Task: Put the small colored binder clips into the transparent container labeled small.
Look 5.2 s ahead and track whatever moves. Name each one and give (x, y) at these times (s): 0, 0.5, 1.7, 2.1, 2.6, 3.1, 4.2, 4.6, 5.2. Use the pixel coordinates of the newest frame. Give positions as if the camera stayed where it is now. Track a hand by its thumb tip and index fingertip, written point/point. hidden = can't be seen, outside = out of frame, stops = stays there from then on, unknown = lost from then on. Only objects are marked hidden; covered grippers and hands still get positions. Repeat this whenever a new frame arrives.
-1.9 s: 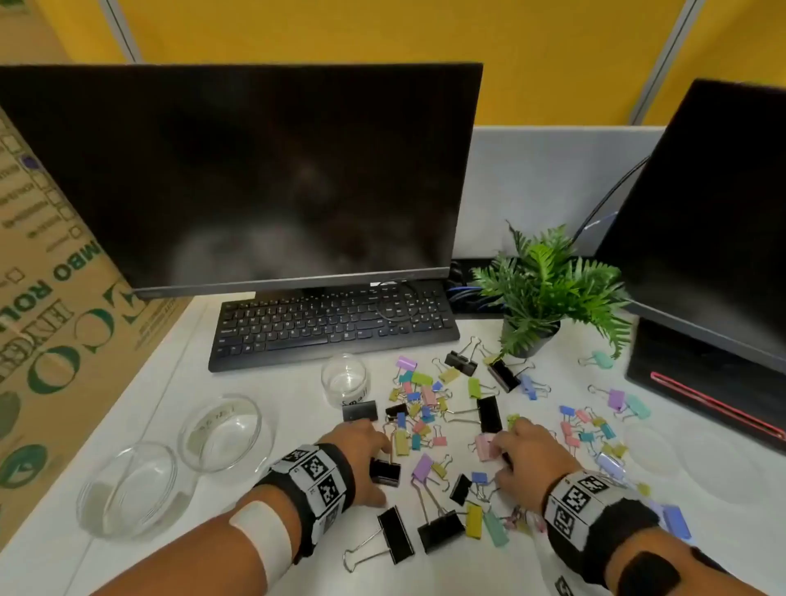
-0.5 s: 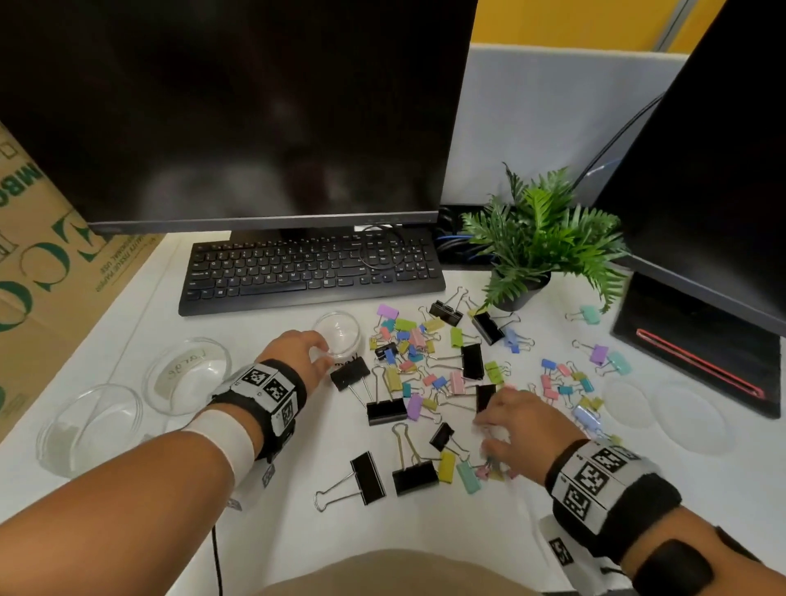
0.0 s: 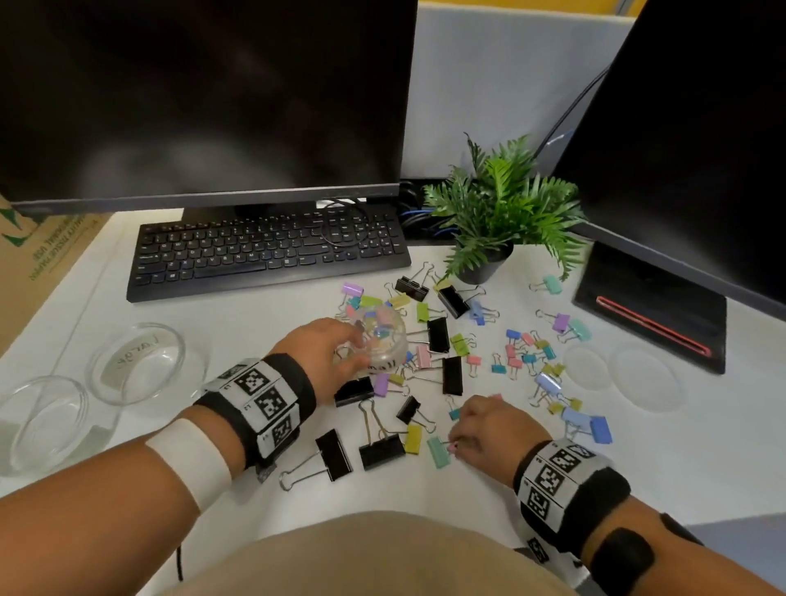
small clear round container: (381, 338) (444, 377) (496, 392) (509, 386) (565, 389) (561, 390) (587, 402) stops
small pink binder clip: hidden (485, 411) (520, 429) (521, 428) (534, 435) (534, 435) hidden hidden (546, 440)
left hand: (370, 350)/(364, 340) (428, 388)/(423, 372) (462, 407)/(458, 391) (470, 402)/(469, 390) (521, 400)/(518, 386) (510, 398)/(509, 385) (476, 428)/(481, 422) (538, 379)/(537, 375) (505, 395)/(506, 384)
right hand: (448, 441)/(439, 430) (500, 403)/(489, 401) (516, 411)/(506, 402) (517, 416)/(512, 411) (539, 430)/(523, 413) (582, 433)/(568, 415) (537, 436)/(521, 425) (538, 438)/(523, 433) (535, 430)/(525, 418)

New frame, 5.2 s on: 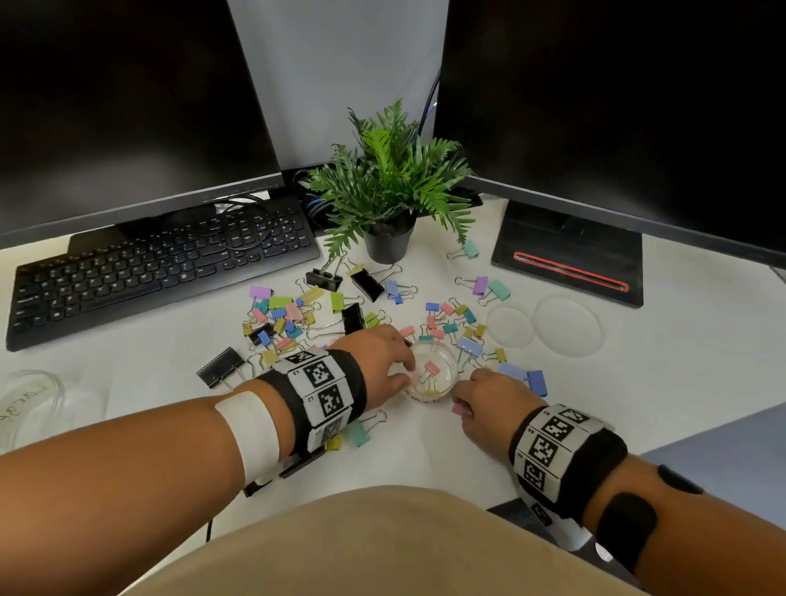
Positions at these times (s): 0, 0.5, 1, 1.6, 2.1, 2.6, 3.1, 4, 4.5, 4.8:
small clear round container: (431, 371) (431, 371) (431, 371) (431, 371) (420, 373) (432, 395) stops
small pink binder clip: (458, 409) hidden hidden (439, 361) (429, 379) (429, 379) (429, 379) (429, 379) hidden hidden
small teal binder clip: hidden (367, 404) (385, 388) (410, 367) (424, 359) stops
left hand: (414, 372)/(419, 359) (369, 398)/(392, 384) (375, 402)/(375, 397) (421, 372)/(426, 355) (413, 365)/(415, 342) (422, 325)/(431, 316) (398, 336)/(402, 328) (388, 344)/(392, 339) (440, 388)/(445, 374) (421, 330)/(430, 321)
right hand: (459, 399)/(451, 389) (460, 409)/(456, 402) (478, 405)/(469, 407) (430, 360)/(425, 353) (482, 338)/(476, 331) (450, 333)/(440, 322) (440, 342)/(438, 338) (444, 350)/(442, 338) (443, 350)/(440, 354) (449, 355)/(442, 355)

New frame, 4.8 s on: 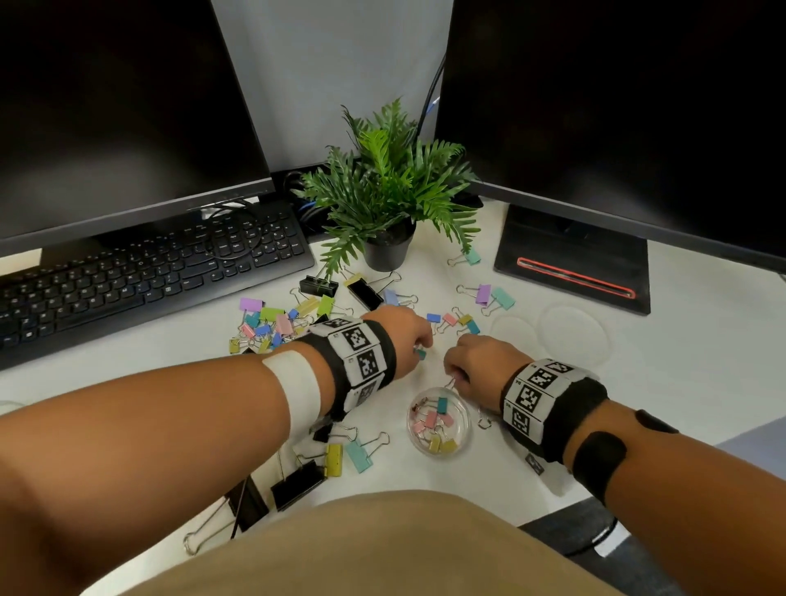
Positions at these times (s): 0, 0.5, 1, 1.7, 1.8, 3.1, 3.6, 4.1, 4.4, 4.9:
small teal binder clip: (420, 353) (413, 360) (407, 368) (427, 395) stops
left hand: (424, 346)/(433, 335) (408, 356)/(414, 352) (405, 359)/(409, 361) (433, 398)/(440, 387) (427, 392)/(438, 378) (418, 327)/(420, 318) (435, 333)/(442, 331) (418, 331)/(429, 327) (414, 333)/(422, 330) (401, 350)/(413, 341)
right hand: (453, 370)/(446, 369) (443, 367)/(442, 361) (481, 357)/(479, 356) (472, 375)/(459, 361) (470, 374)/(449, 355) (476, 321)/(468, 320) (454, 320)/(448, 317) (443, 339)/(449, 329) (451, 336)/(447, 331) (466, 353)/(463, 352)

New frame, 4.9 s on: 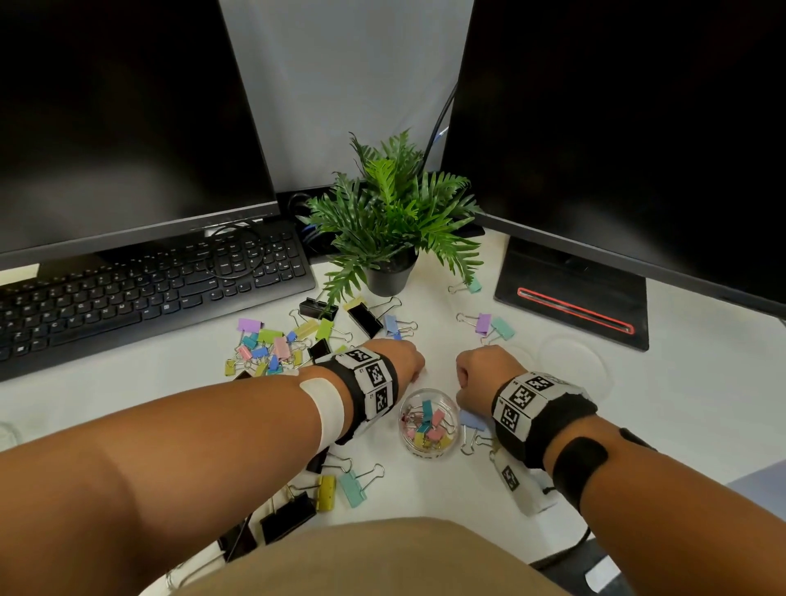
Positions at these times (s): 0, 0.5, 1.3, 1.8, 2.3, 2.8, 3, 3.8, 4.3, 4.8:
small blue binder clip: hidden hidden hidden hidden (419, 380) (419, 437) stops
left hand: (400, 378)/(411, 369) (399, 384)/(404, 377) (415, 389)/(440, 373) (404, 394)/(407, 390) (428, 388)/(437, 382) (424, 403)/(432, 386) (417, 403)/(422, 385) (413, 409)/(419, 399) stops
right hand: (465, 384)/(462, 382) (437, 413)/(436, 415) (500, 439)/(487, 430) (493, 429)/(480, 425) (494, 429)/(486, 435) (487, 427)/(479, 418) (487, 428)/(476, 420) (482, 441)/(486, 440) (482, 453)/(476, 436) (488, 443)/(474, 430)

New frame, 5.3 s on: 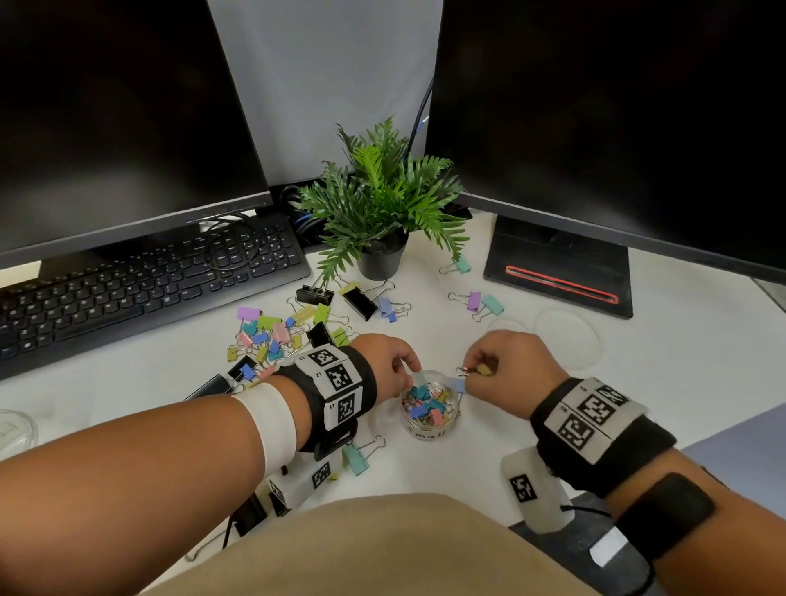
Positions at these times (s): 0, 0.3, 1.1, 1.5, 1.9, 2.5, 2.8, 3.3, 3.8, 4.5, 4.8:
small yellow binder clip: (483, 369) (432, 397) (423, 417) stops
small yellow binder clip: (494, 357) (494, 357) (494, 357) hidden hidden hidden hidden hidden hidden (492, 353) (443, 378)
left hand: (412, 376)/(418, 368) (410, 375)/(418, 367) (423, 338)/(430, 333) (392, 330)/(409, 311) (395, 331)/(398, 317) (393, 348)/(390, 337) (389, 349)/(389, 337) (381, 350)/(381, 341) (384, 352)/(397, 338) (390, 349)/(397, 346) (388, 350)/(396, 346)
right hand: (463, 373)/(462, 368) (421, 397)/(415, 380) (512, 372)/(488, 345) (505, 371)/(483, 356) (503, 367)/(488, 356) (495, 367)/(487, 367) (493, 370)/(491, 367) (492, 363)/(491, 364) (499, 363)/(497, 367) (479, 348)/(477, 349) (429, 381)/(424, 373)

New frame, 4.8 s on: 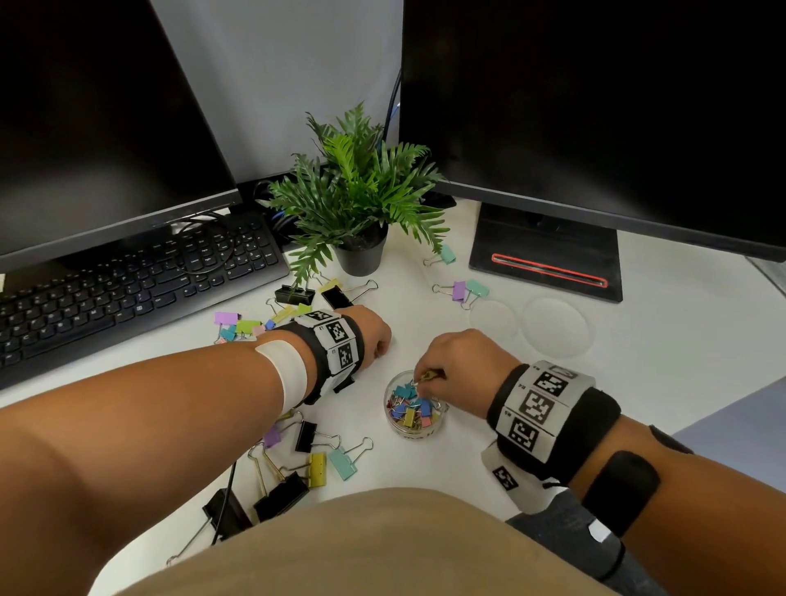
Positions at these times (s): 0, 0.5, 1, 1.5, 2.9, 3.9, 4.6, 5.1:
small clear round container: (415, 406) (415, 406) (415, 406) (415, 406) (205, 424) (189, 450) (193, 474) hidden
small yellow binder clip: (430, 375) (415, 386) (415, 386) (415, 386) hidden hidden hidden hidden
small blue binder clip: hidden (361, 364) (374, 356) (388, 348) hidden hidden hidden hidden
left hand: (372, 349)/(382, 343) (365, 343)/(376, 331) (373, 362)/(362, 346) (400, 355)/(396, 342) (228, 469)/(200, 383) (200, 498)/(186, 410) (234, 393)/(259, 359) (259, 410)/(267, 384)
right hand: (413, 380)/(409, 372) (412, 370)/(412, 357) (449, 390)/(443, 379) (447, 387)/(442, 369) (214, 386)/(212, 375) (275, 411)/(256, 388) (302, 404)/(295, 390) (300, 400)/(290, 388)

